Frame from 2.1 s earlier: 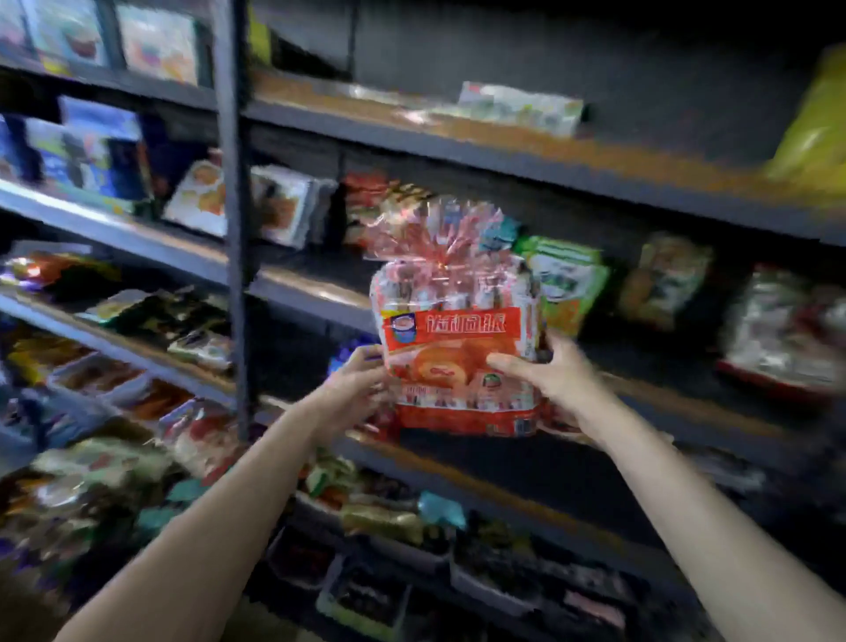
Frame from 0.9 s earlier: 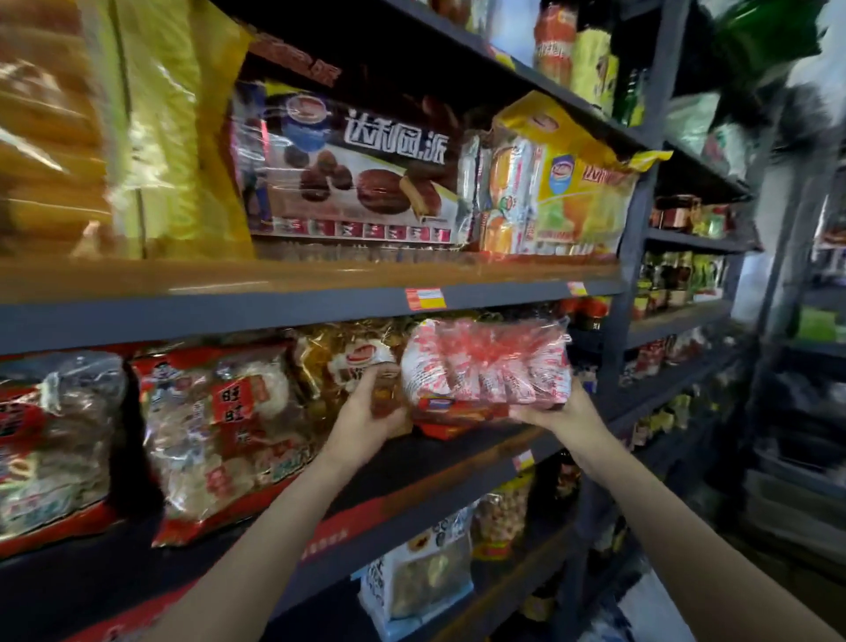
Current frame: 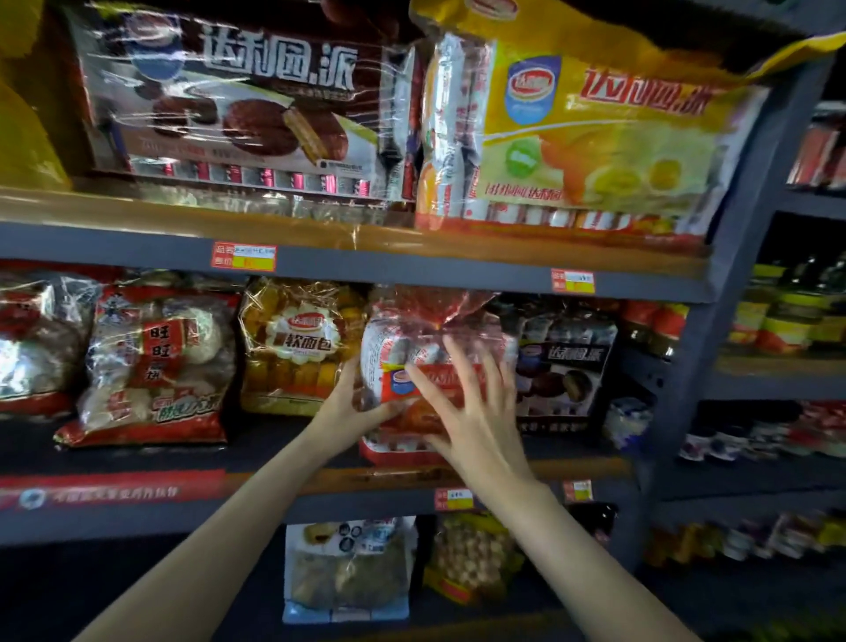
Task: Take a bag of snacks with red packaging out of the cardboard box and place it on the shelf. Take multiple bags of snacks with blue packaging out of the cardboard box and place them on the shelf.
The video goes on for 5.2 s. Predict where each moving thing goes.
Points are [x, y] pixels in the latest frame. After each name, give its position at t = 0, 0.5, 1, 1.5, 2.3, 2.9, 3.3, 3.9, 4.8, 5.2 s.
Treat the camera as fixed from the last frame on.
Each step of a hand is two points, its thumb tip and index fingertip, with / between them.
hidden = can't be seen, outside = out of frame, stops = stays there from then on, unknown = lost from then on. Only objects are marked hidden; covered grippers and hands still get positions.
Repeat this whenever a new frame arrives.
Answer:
red bag of Daliyuan pies: [434, 377] [438, 381] [321, 426] hidden hidden hidden hidden hidden hidden hidden
left hand: [405, 403]/[379, 353] [338, 399]/[320, 370] outside unknown
right hand: [432, 433]/[419, 354] [439, 423]/[419, 356] [13, 516]/outside outside unknown

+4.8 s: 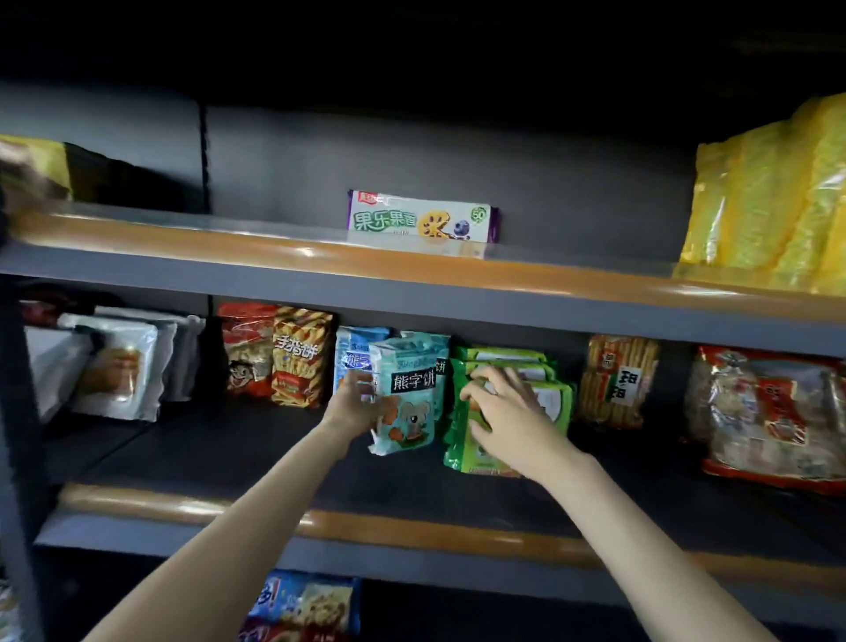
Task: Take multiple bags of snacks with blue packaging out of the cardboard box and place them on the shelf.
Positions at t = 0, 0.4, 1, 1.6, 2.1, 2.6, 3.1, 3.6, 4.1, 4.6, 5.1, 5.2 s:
teal bear biscuit bag: [404, 394] [422, 396] [419, 384] [419, 384] [419, 384] [419, 384] [419, 384] [419, 384] [419, 384] hidden hidden hidden
teal bear biscuit bag: outside outside outside outside outside outside [104, 578] [368, 407] [424, 412] [410, 417] stops
left hand: [396, 401]/[372, 384] [409, 402]/[393, 379] outside outside outside outside [64, 583]/[108, 528] [362, 433]/[349, 413] [405, 422]/[383, 403] outside outside outside
right hand: [467, 411]/[461, 390] [463, 393]/[461, 386] [120, 550]/[117, 528] outside outside outside [99, 583]/[125, 505] [369, 415]/[401, 395] [466, 405]/[462, 368] [78, 574]/[48, 550] outside outside

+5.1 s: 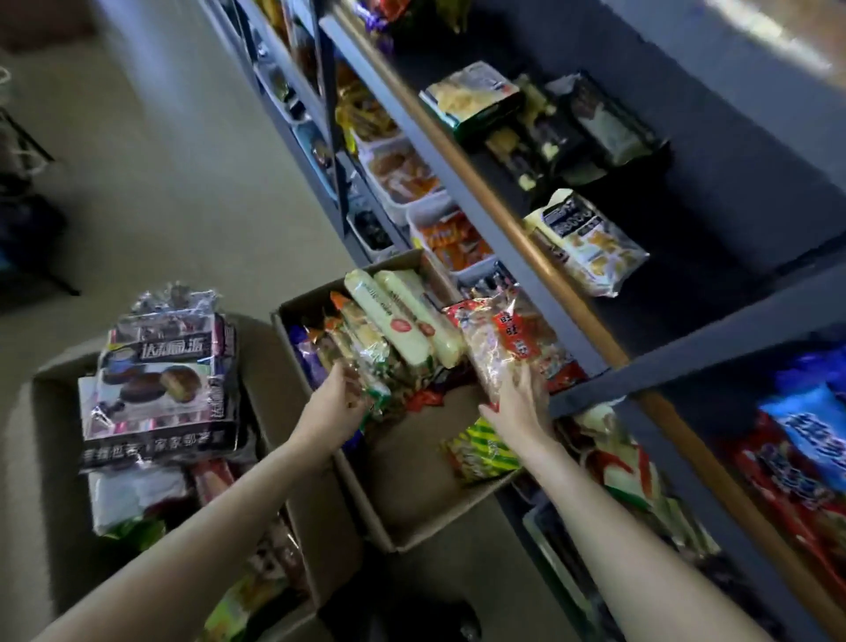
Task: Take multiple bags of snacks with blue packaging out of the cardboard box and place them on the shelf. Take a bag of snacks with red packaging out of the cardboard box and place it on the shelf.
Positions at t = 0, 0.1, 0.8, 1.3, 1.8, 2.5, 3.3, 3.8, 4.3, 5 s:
red bag of rice crackers: [513, 342] [516, 343] [438, 376] outside hidden hidden hidden hidden hidden hidden
left hand: [365, 399]/[359, 376] [364, 385]/[362, 364] [447, 364]/[432, 356] unknown
right hand: [478, 400]/[507, 360] [470, 382]/[503, 337] [429, 401]/[444, 355] unknown

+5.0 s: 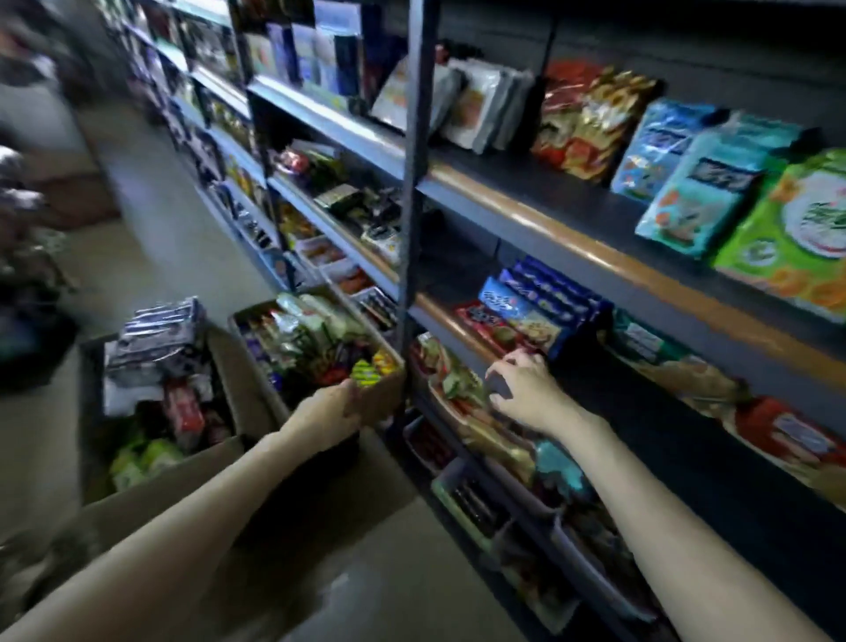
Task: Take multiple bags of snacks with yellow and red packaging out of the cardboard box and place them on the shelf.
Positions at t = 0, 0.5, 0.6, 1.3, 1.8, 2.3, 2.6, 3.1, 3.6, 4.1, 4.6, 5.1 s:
green-and-yellow striped finger biscuit bag: [365, 373] [365, 373] [352, 374] [313, 318] [435, 173] [582, 158] [580, 161] [592, 143] [588, 126] stops
orange-and-yellow striped finger biscuit bag: [383, 363] [383, 363] [383, 363] [383, 363] [383, 363] [383, 363] [383, 363] [383, 363] [383, 363] [373, 365] [310, 320] [384, 178]
left hand: [360, 413]/[356, 393] [251, 377]/[249, 371] [269, 367]/[272, 362] [294, 315]/[307, 295] [380, 180]/[396, 141] [478, 137]/[494, 123] [523, 162]/[532, 165] [502, 128]/[514, 116] [269, 308]/[269, 299] [287, 351]/[293, 344] [285, 325]/[304, 304] [353, 195]/[372, 170]
right hand: [491, 389]/[491, 372] [351, 366]/[364, 350] [348, 366]/[365, 351] [310, 299]/[312, 276] [384, 161]/[427, 126] [536, 146]/[584, 126] [548, 146]/[582, 140] [558, 107]/[582, 90] [340, 301]/[348, 294] [364, 362]/[378, 358] [313, 307]/[313, 292] [354, 177]/[380, 145]

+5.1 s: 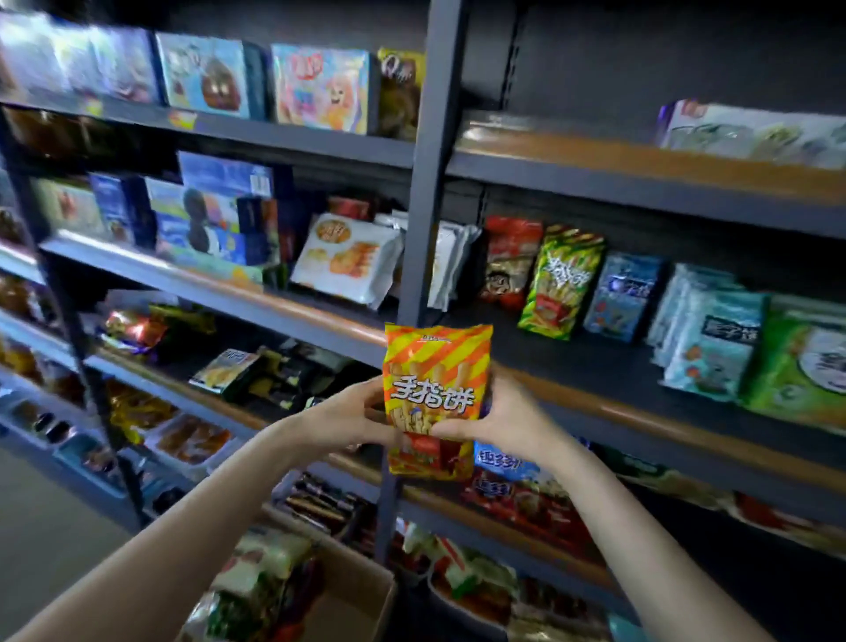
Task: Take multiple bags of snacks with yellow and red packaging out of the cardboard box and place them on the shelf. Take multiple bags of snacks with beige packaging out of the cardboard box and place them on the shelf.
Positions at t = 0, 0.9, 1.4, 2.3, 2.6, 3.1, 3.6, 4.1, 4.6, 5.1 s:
orange-and-yellow striped finger biscuit bag: [435, 400] [566, 298] hidden hidden [555, 300] stops
beige soda cracker pack with green trim: [215, 551] [215, 551] [215, 551] [236, 519] [324, 523] [616, 475] outside hidden hidden outside
left hand: [415, 447]/[425, 399] [450, 374]/[463, 362] outside [166, 572]/[152, 518] [309, 530]/[325, 458] [557, 492]/[570, 408] outside outside unknown
right hand: [425, 430]/[438, 368] [576, 279]/[603, 253] [282, 520]/[272, 499] [267, 514]/[277, 514] [375, 506]/[384, 488] [697, 511]/[690, 420] outside unknown

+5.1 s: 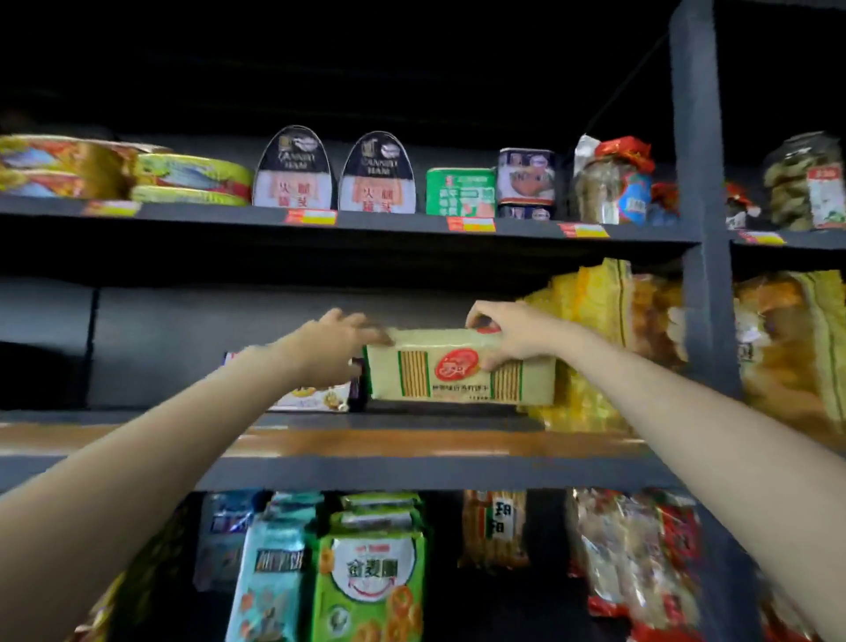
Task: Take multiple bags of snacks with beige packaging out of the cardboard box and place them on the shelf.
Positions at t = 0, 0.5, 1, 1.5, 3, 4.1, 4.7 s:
beige soda cracker pack with green trim: [459, 368] [424, 382] [426, 377] [426, 377] [426, 377] [426, 377] [430, 400]
beige soda cracker pack: hidden hidden hidden hidden outside [99, 365] [288, 368]
left hand: [358, 359]/[394, 333] [358, 392]/[392, 372] [366, 374]/[388, 343] [25, 445]/[54, 422] unknown
right hand: [477, 370]/[467, 328] [442, 382]/[438, 362] [440, 355]/[423, 327] [133, 392]/[115, 359] outside [235, 425]/[231, 328] [408, 396]/[410, 355]

